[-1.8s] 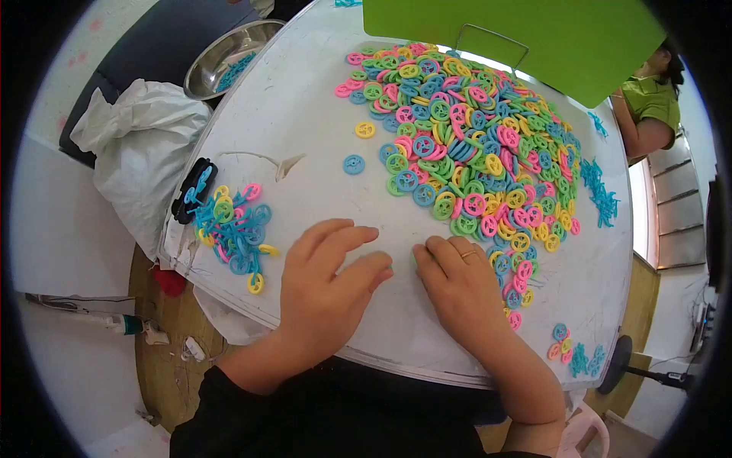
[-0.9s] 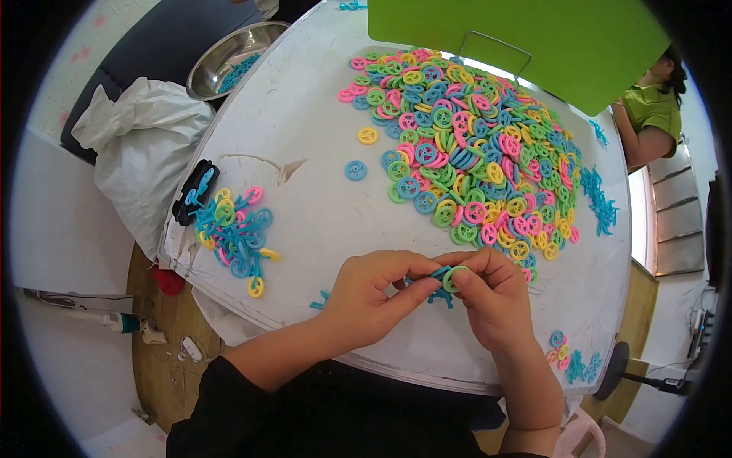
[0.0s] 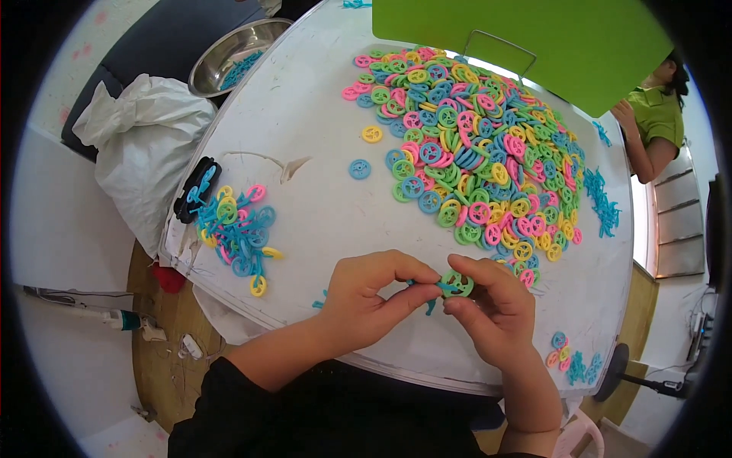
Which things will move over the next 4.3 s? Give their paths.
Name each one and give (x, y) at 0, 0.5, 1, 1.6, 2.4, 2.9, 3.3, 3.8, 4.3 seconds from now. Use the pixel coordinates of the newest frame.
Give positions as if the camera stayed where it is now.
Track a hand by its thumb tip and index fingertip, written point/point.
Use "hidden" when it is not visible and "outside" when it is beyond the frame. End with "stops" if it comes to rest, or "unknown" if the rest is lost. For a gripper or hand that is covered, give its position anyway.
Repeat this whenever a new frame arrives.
blue plastic toy bike frame: (430, 284) (439, 285) (414, 288) (441, 265) (451, 248) (449, 258) (451, 257) (451, 270) (457, 270)
green plastic toy wheel: (456, 283) (457, 286) (424, 273) (418, 294) (429, 289) (435, 286) hidden hidden hidden
green plastic toy wheel: (468, 232) (468, 232) (468, 232) (464, 234) (469, 235) (477, 259) (476, 263) (471, 270) (470, 268)
left hand: (427, 291)/(431, 276) (430, 289)/(433, 275) (415, 266)/(413, 256) (434, 274)/(440, 253) (442, 260)/(449, 242) (451, 270)/(458, 250) (448, 274)/(460, 261) (445, 284)/(460, 244) (449, 284)/(458, 256)
right hand: (443, 306)/(451, 258) (461, 288)/(444, 258) (431, 313)/(420, 307) (476, 248)/(476, 230) (486, 245)/(480, 223) (482, 250)/(479, 248) (482, 252)/(478, 249) (469, 288)/(465, 248) (477, 272)/(462, 242)

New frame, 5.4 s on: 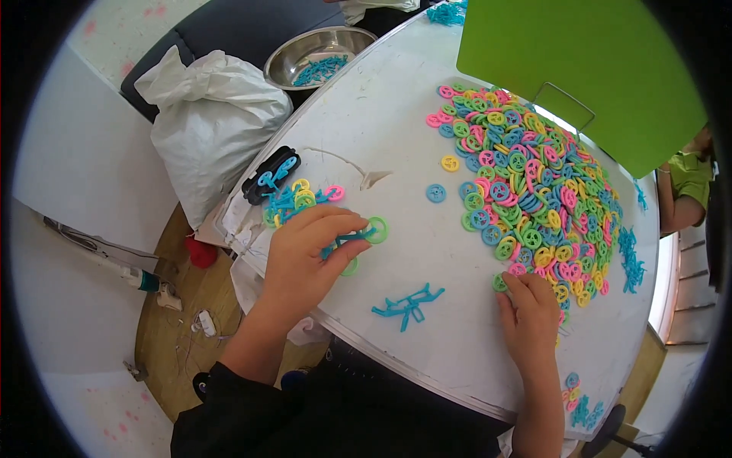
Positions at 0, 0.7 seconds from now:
green plastic toy wheel: (501, 282) (594, 317)
left hand: (362, 246)/(361, 227) (435, 350)/(444, 319)
right hand: (504, 297)/(509, 278) (491, 337)/(502, 316)

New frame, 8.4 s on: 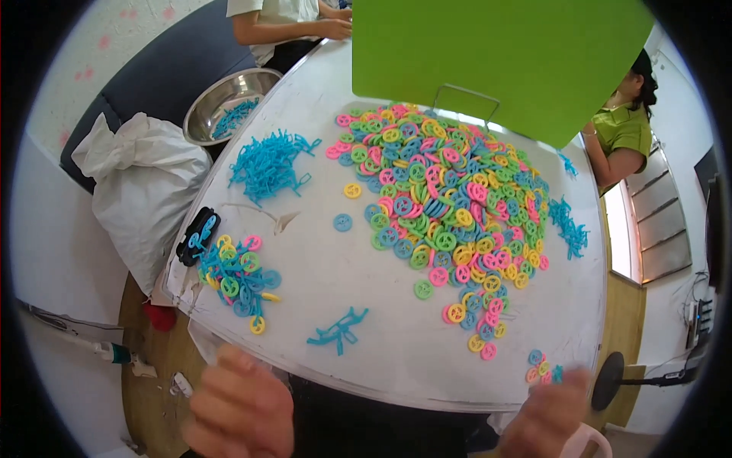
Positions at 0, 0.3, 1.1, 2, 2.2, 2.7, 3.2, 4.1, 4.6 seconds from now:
blue plastic toy bike frame: (343, 326) (343, 326) (344, 308) (407, 280) (410, 284) (428, 285) (428, 289) (412, 299) (418, 302)
green plastic toy wheel: (423, 290) (423, 290) (423, 290) (444, 286) (448, 285) (448, 287) (448, 291) (440, 292) (448, 286)

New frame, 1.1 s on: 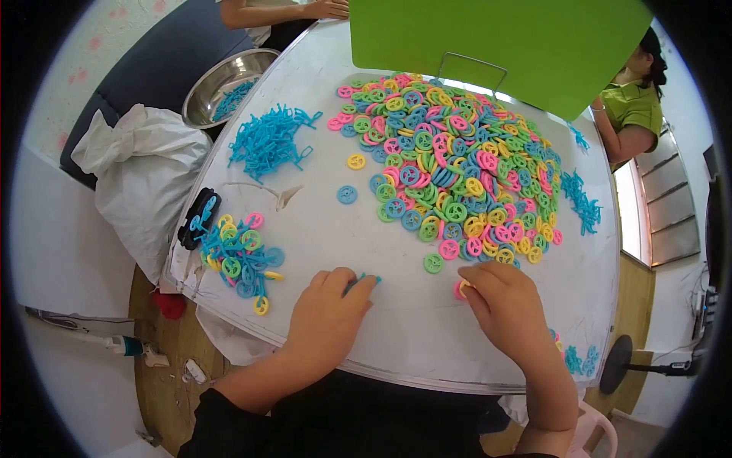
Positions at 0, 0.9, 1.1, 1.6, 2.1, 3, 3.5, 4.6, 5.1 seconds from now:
blue plastic toy bike frame: (357, 282) (424, 253) (427, 256) (446, 258) (446, 263) (430, 273) (435, 276) (406, 240) (444, 267)
green plastic toy wheel: (433, 262) (463, 258) (469, 257) (469, 259) (469, 264) (460, 264) (468, 258) (425, 253) (460, 288)
green plastic toy wheel: hidden hidden hidden hidden hidden hidden hidden (436, 242) (462, 261)
left hand: (366, 307)/(371, 284) (428, 265)/(430, 245) (430, 267)/(435, 247) (435, 273)/(445, 255) (437, 284)/(448, 268) (436, 290)/(441, 256) (441, 298)/(452, 259) (407, 230)/(407, 219) (440, 271)/(444, 257)
right hand: (468, 291)/(466, 274) (446, 275)/(442, 258) (462, 267)/(459, 258) (466, 254)/(466, 258) (465, 256)/(464, 260) (453, 286)/(450, 252) (473, 257)/(458, 245) (447, 246)/(443, 236) (462, 260)/(459, 253)

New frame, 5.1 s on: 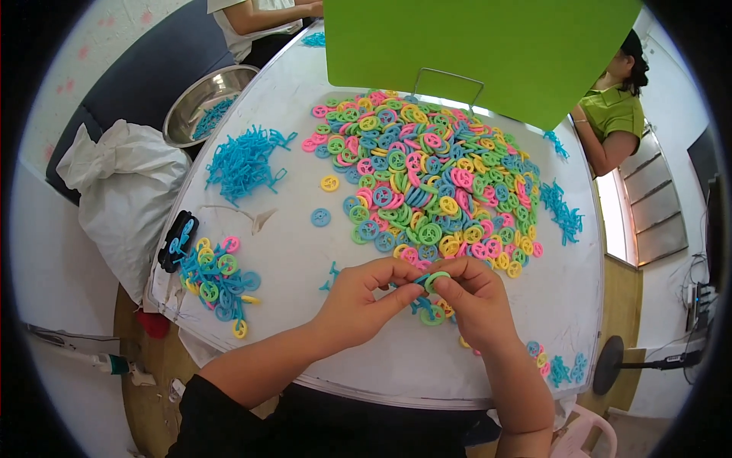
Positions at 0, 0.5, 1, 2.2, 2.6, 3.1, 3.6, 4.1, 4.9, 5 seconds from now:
blue plastic toy bike frame: (420, 289) (421, 293) (418, 294) (230, 264) hidden hidden hidden hidden hidden hidden
blue plastic toy bike frame: (332, 276) (332, 276) (332, 276) (332, 276) (368, 289) (412, 303) (403, 296) (417, 308) (410, 301) (410, 301)
green plastic toy wheel: (431, 314) (417, 306) (415, 308) hidden hidden hidden hidden hidden hidden hidden
green plastic toy wheel: (437, 282) (435, 286) (436, 288) (247, 269) (253, 261) stops
green plastic toy wheel: hidden hidden hidden hidden hidden hidden (444, 265) (435, 290) (435, 281) (434, 283)
pink plastic toy wheel: hidden hidden hidden (422, 271) (451, 263) hidden hidden hidden hidden hidden
left hand: (415, 293)/(419, 279) (412, 301)/(415, 288) (411, 301)/(413, 289) (237, 277)/(236, 259) (339, 289)/(344, 280) (416, 287)/(415, 278) (402, 278)/(402, 275) (415, 300)/(415, 290) stops
right hand: (437, 281)/(434, 274) (435, 282)/(432, 283) (431, 295)/(429, 263) (431, 290)/(424, 275) (453, 262)/(453, 250) (436, 243)/(431, 222) (448, 269)/(445, 260) (430, 289)/(433, 285) (437, 291)/(437, 260) (432, 296)/(433, 260)

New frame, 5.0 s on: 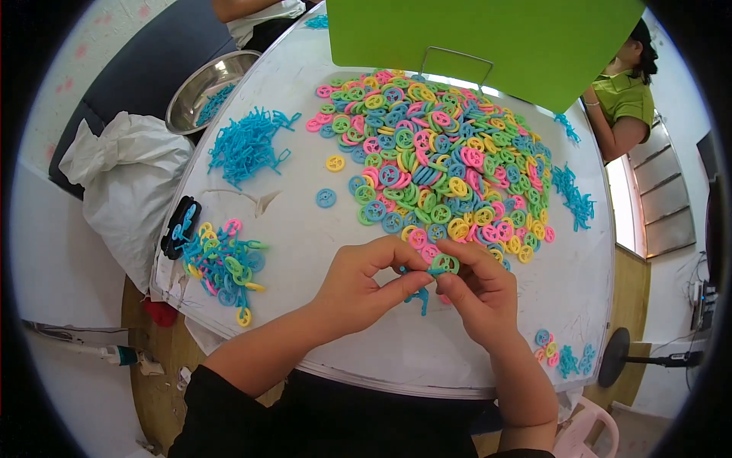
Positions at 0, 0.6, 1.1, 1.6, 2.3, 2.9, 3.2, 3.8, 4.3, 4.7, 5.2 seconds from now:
blue plastic toy bike frame: (419, 285) (420, 286) (398, 275) (419, 273) (410, 255) (426, 257) (426, 257) (410, 266) (415, 272) (426, 272) (231, 265)
green plastic toy wheel: (444, 266) (443, 273) (414, 257) (411, 301) (406, 285) (408, 292) (407, 293) (403, 294) (410, 302) hidden hidden
green plastic toy wheel: hidden hidden hidden hidden (440, 217) (444, 259) (445, 262) (437, 261) (443, 271) (442, 269) (250, 257)
left hand: (422, 282)/(421, 269) (421, 283)/(418, 271) (405, 251)/(397, 255) (419, 287)/(420, 266) (418, 262)/(417, 244) (420, 269)/(422, 255) (417, 281)/(427, 267) (422, 282)/(419, 241) (424, 287)/(418, 254) (421, 283)/(428, 255) (241, 272)/(232, 240)
right hand: (442, 280)/(443, 242) (439, 288)/(437, 249) (422, 312)/(404, 295) (443, 270)/(434, 264) (457, 227)/(449, 212) (448, 249)/(445, 252) (450, 249)/(446, 251) (442, 269)/(438, 239) (446, 275)/(443, 247) (441, 270)/(434, 250) (427, 288)/(420, 250)

